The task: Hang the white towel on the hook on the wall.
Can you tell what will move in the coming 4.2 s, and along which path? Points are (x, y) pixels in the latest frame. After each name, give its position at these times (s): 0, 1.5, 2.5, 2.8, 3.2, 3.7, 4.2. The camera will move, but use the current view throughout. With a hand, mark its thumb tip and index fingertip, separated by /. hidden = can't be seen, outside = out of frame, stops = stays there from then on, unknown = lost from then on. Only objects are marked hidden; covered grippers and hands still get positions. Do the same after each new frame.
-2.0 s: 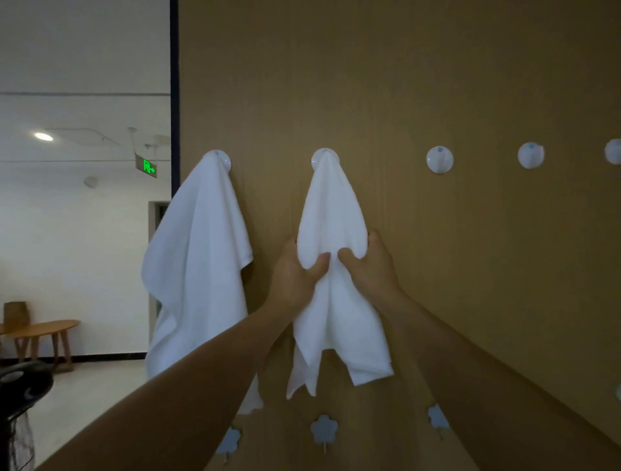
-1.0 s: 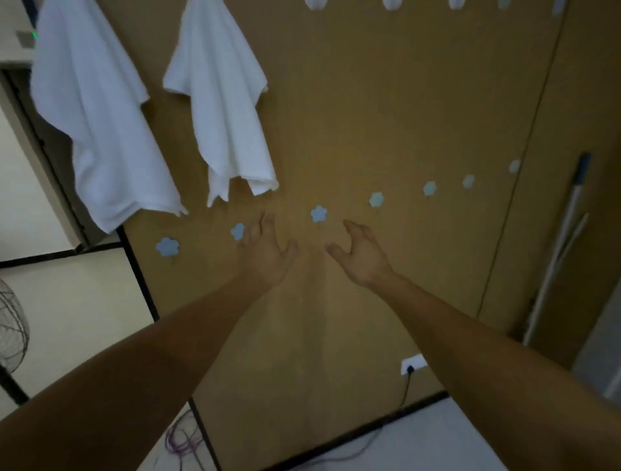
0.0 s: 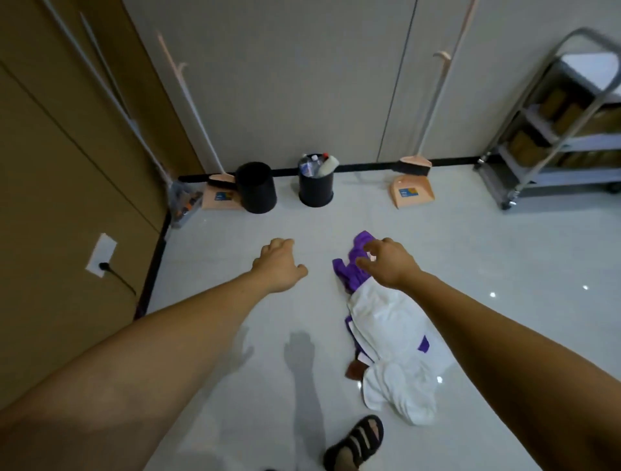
white towel: (400, 390) (407, 384) (404, 371) (397, 335) (380, 246) (316, 122) (239, 163)
left hand: (304, 265)/(289, 237) (370, 363)/(367, 355) (376, 369)/(374, 353) (391, 326)/(386, 325) (397, 224)/(397, 228) (345, 48)/(313, 62) (195, 95)/(220, 134)
right hand: (357, 259)/(365, 251) (397, 367)/(399, 366) (392, 365)/(393, 366) (407, 309)/(407, 305) (408, 211)/(409, 206) (324, 169)/(324, 168) (237, 44)/(209, 57)

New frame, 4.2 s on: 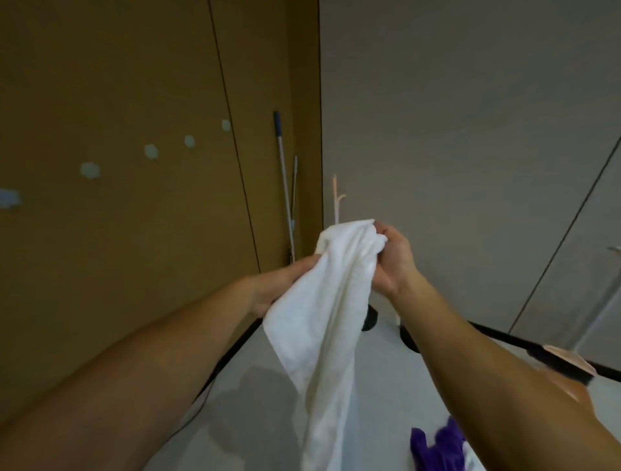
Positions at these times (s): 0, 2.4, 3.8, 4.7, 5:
white towel: (328, 320) (137, 243) (89, 266) (83, 263) (104, 239)
left hand: (323, 255)/(332, 279) outside outside outside (10, 185)/outside
right hand: (368, 229)/(347, 229) (190, 172)/(194, 164) (167, 177)/(154, 170) (138, 181)/(153, 182) (138, 148)/(144, 145)

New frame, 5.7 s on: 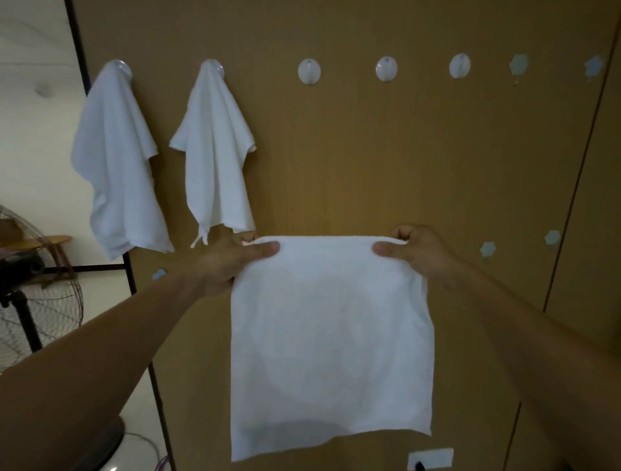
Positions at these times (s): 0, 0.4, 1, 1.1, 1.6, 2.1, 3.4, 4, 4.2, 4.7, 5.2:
white towel: (332, 335) (317, 259) (324, 195) (323, 177) (314, 154) (307, 164) (311, 164) (316, 167) (313, 169) (313, 168) (313, 155)
left hand: (282, 247)/(275, 246) (279, 179)/(283, 170) (307, 106)/(300, 115) (303, 80)/(298, 90) (289, 49)/(282, 49) (294, 86)/(280, 68) (300, 136)/(301, 123) (311, 110)/(294, 94) (312, 130)/(306, 108) (311, 152)/(296, 133) (310, 216)/(278, 189)
right hand: (371, 247)/(388, 249) (347, 179)/(346, 175) (332, 116)/(337, 108) (332, 89)/(339, 88) (326, 52)/(330, 49) (326, 81)/(332, 76) (334, 164)/(325, 157) (361, 80)/(364, 84) (310, 124)/(312, 118) (319, 146)/(328, 136) (333, 218)/(349, 210)

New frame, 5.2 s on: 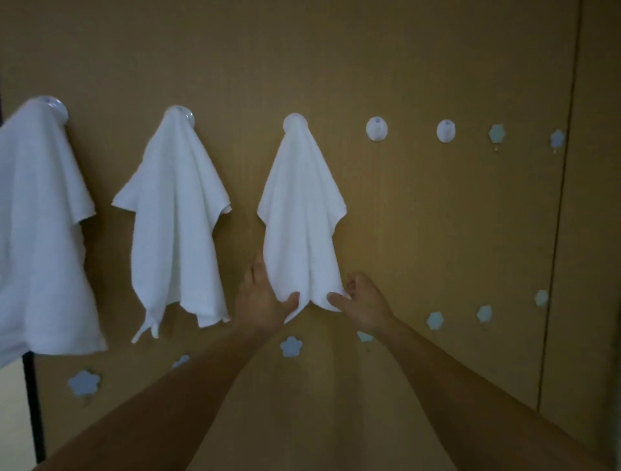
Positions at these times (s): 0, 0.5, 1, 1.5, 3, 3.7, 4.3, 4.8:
left hand: (299, 292)/(258, 257) (389, 458)/(339, 398) outside unknown
right hand: (328, 293)/(343, 281) (429, 452)/(444, 417) outside unknown

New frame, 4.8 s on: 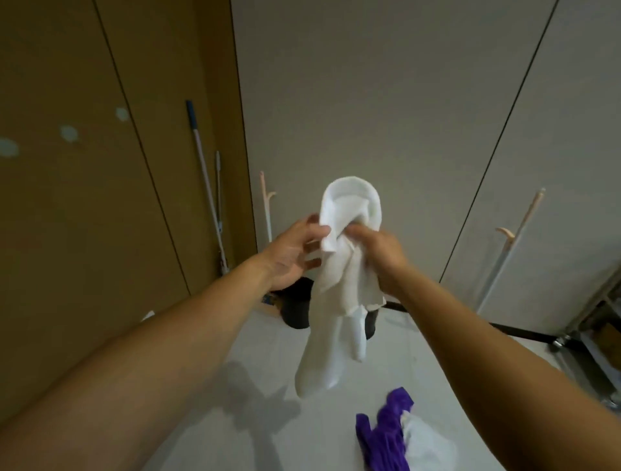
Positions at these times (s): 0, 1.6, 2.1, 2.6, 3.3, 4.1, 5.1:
white towel: (342, 277) (120, 283) (115, 280) (104, 266) (126, 272) (66, 205) outside
left hand: (332, 235)/(339, 227) outside unknown
right hand: (345, 230)/(342, 235) (204, 179)/(214, 183) (185, 190)/(188, 195) (185, 190)/(186, 202) (166, 212)/(184, 205) (102, 114)/(92, 107) outside

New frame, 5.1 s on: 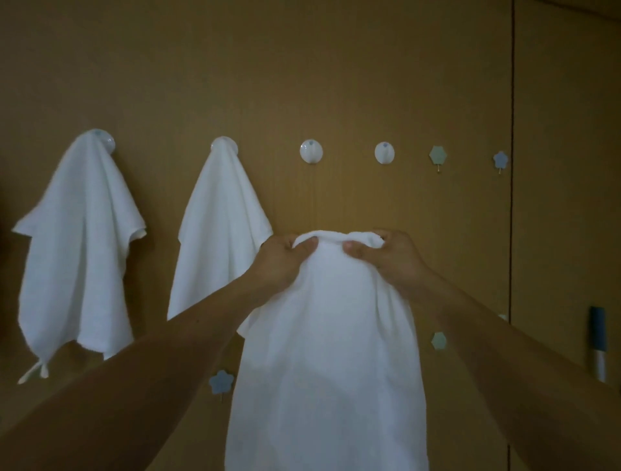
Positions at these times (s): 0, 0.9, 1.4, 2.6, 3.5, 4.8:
white towel: (330, 354) (317, 236) (316, 241) (318, 232) hidden hidden
left hand: (314, 233)/(313, 250) (295, 141)/(284, 148) (295, 162)/(282, 155) (309, 315)/(298, 307) unknown
right hand: (344, 244)/(350, 244) (324, 136)/(330, 141) (335, 157)/(338, 146) (353, 296)/(367, 285) unknown

